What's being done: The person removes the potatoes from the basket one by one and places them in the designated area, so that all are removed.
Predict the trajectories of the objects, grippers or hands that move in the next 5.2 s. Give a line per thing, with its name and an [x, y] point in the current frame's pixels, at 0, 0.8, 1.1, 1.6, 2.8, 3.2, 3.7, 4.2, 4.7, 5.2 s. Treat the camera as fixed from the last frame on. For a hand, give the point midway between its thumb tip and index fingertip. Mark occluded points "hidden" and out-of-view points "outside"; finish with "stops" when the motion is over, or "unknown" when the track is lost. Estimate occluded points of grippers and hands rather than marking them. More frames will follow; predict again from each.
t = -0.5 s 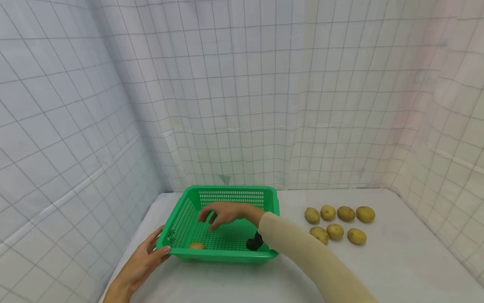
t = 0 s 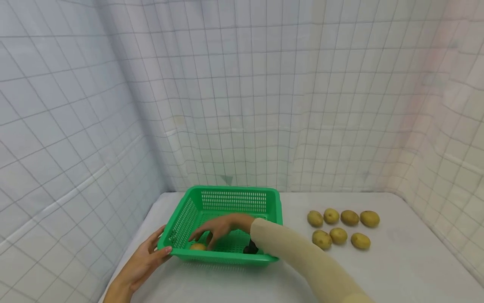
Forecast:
yellow potato: [198, 247] [210, 235] [213, 232] [221, 222] [252, 208] [271, 204] [293, 205] [314, 206] [333, 212] [355, 221]
right hand: [191, 246] [201, 235] [204, 231] [214, 221] [244, 207] [262, 202] [285, 203] [307, 205] [325, 210] [346, 219]

